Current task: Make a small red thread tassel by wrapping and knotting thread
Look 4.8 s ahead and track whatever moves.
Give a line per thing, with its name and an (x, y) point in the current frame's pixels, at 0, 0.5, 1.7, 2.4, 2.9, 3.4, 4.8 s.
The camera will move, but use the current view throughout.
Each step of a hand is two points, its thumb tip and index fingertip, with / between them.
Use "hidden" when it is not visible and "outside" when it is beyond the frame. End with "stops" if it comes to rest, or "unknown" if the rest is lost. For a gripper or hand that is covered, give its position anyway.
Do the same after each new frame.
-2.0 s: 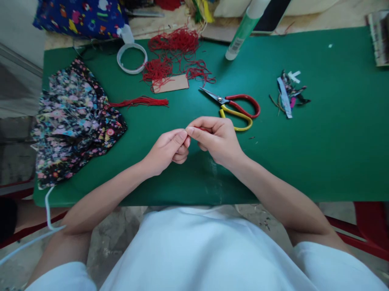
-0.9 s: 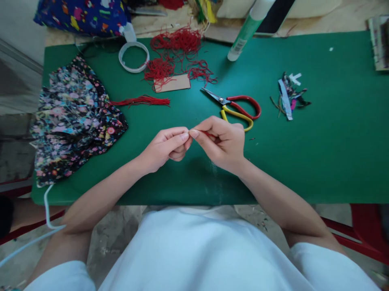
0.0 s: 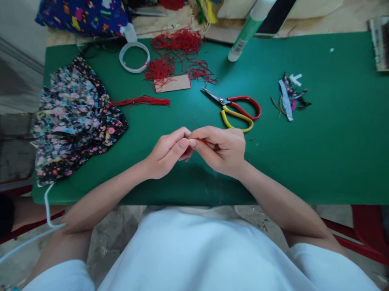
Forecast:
small red thread tassel: (190, 141) (192, 138) (188, 128) (190, 135) (189, 140) stops
right hand: (186, 142)/(187, 147) (187, 141)/(194, 146) (184, 131)/(186, 132) (191, 129)/(194, 134) (192, 137)/(195, 144) (192, 139)/(193, 145) (196, 142)/(196, 146)

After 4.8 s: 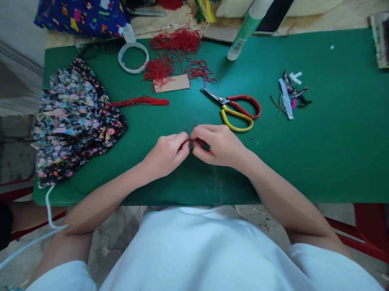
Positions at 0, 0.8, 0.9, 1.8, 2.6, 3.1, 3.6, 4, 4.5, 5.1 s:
left hand: (187, 142)/(184, 150) (189, 142)/(187, 148) (189, 141)/(188, 147) (187, 135)/(187, 147) (195, 141)/(188, 154) (201, 138)/(187, 149) (199, 141)/(189, 152) (200, 144)/(190, 154) (190, 138)/(185, 146) (191, 139)/(187, 149)
right hand: (196, 142)/(196, 146) (194, 142)/(203, 147) (195, 141)/(202, 146) (196, 137)/(190, 140) (195, 127)/(198, 127) (193, 127)/(201, 122) (199, 118)/(203, 113) (200, 109)/(201, 108) (200, 123)/(205, 134) (188, 132)/(185, 139)

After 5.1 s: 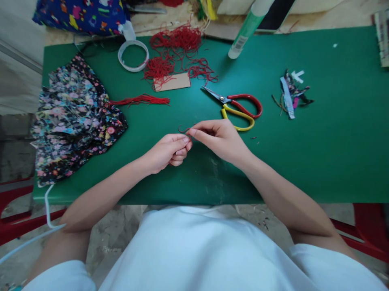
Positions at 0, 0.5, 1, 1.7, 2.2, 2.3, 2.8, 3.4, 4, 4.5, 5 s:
small red thread tassel: (188, 137) (187, 137) (189, 137) (187, 135) (188, 135) (188, 136) (187, 137) (182, 136) (175, 138) (175, 141) (175, 142)
left hand: (191, 138)/(187, 148) (190, 137)/(186, 147) (195, 136)/(186, 147) (196, 133)/(186, 146) (193, 134)/(186, 146) (192, 133)/(186, 146) (194, 130)/(184, 146) (185, 125)/(182, 139) (182, 122)/(180, 135) (182, 121)/(178, 135) (191, 123)/(183, 142)
right hand: (188, 131)/(186, 138) (190, 136)/(191, 139) (191, 135)/(194, 139) (189, 132)/(187, 137) (191, 132)/(189, 136) (192, 132)/(189, 137) (193, 138)/(188, 141) (189, 150)/(193, 155) (182, 161)/(179, 162) (179, 171)/(174, 175) (202, 120)/(204, 130)

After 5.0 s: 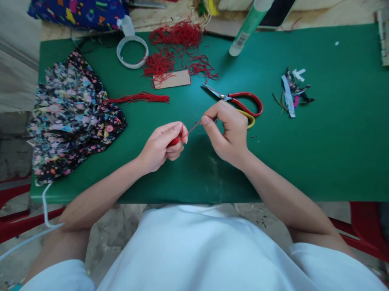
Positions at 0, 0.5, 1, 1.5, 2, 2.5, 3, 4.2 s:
small red thread tassel: (175, 141) (179, 145) (187, 152) (184, 152) (194, 144) (192, 140) (191, 144) (195, 138)
left hand: (191, 121)/(184, 141) (194, 129)/(190, 147) (200, 137)/(204, 151) (202, 138)/(192, 140) (197, 139)/(195, 144) (192, 135)/(188, 141) (197, 137)/(189, 143) (191, 128)/(197, 132)
right hand: (203, 118)/(205, 128) (196, 120)/(205, 127) (202, 111)/(210, 118) (203, 109)/(209, 117) (210, 104)/(213, 117) (203, 114)/(208, 121) (196, 131)/(188, 131) (198, 134)/(201, 141)

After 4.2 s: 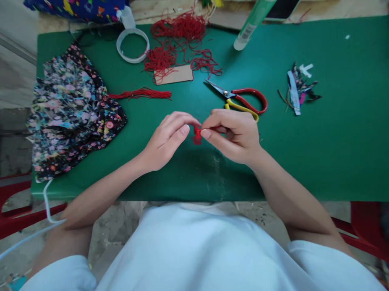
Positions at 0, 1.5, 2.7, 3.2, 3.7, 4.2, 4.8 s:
small red thread tassel: (197, 135) (191, 144) (200, 137) (197, 144) (193, 138) stops
left hand: (193, 125)/(200, 129) (199, 129)/(210, 139) (200, 137)/(199, 131) (195, 140)/(194, 138) (188, 134)/(191, 134) (188, 135)/(194, 135) (191, 137)/(193, 138)
right hand: (200, 130)/(204, 138) (195, 131)/(199, 134) (193, 134)/(203, 136) (190, 139)/(201, 144) (191, 144)/(197, 142) stops

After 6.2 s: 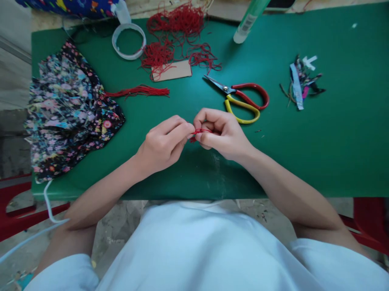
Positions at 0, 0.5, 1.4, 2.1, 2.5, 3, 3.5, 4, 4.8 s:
small red thread tassel: (196, 135) (194, 134) (192, 132) (195, 132) (195, 132) (194, 133) (189, 134) (185, 145) (184, 143)
left hand: (189, 132)/(194, 135) (189, 131)/(192, 135) (187, 131)/(191, 133) (194, 127)/(191, 136) (198, 127)/(193, 136) (194, 142)/(207, 119) (189, 137)/(194, 138) (205, 128)/(194, 146) (198, 121)/(194, 140)
right hand: (192, 137)/(201, 132) (191, 135)/(202, 131) (187, 136)/(197, 130) (197, 124)/(203, 129) (198, 120)/(204, 127) (189, 135)/(195, 141) (201, 135)/(202, 139) (194, 129)/(202, 135) (193, 125)/(201, 131)

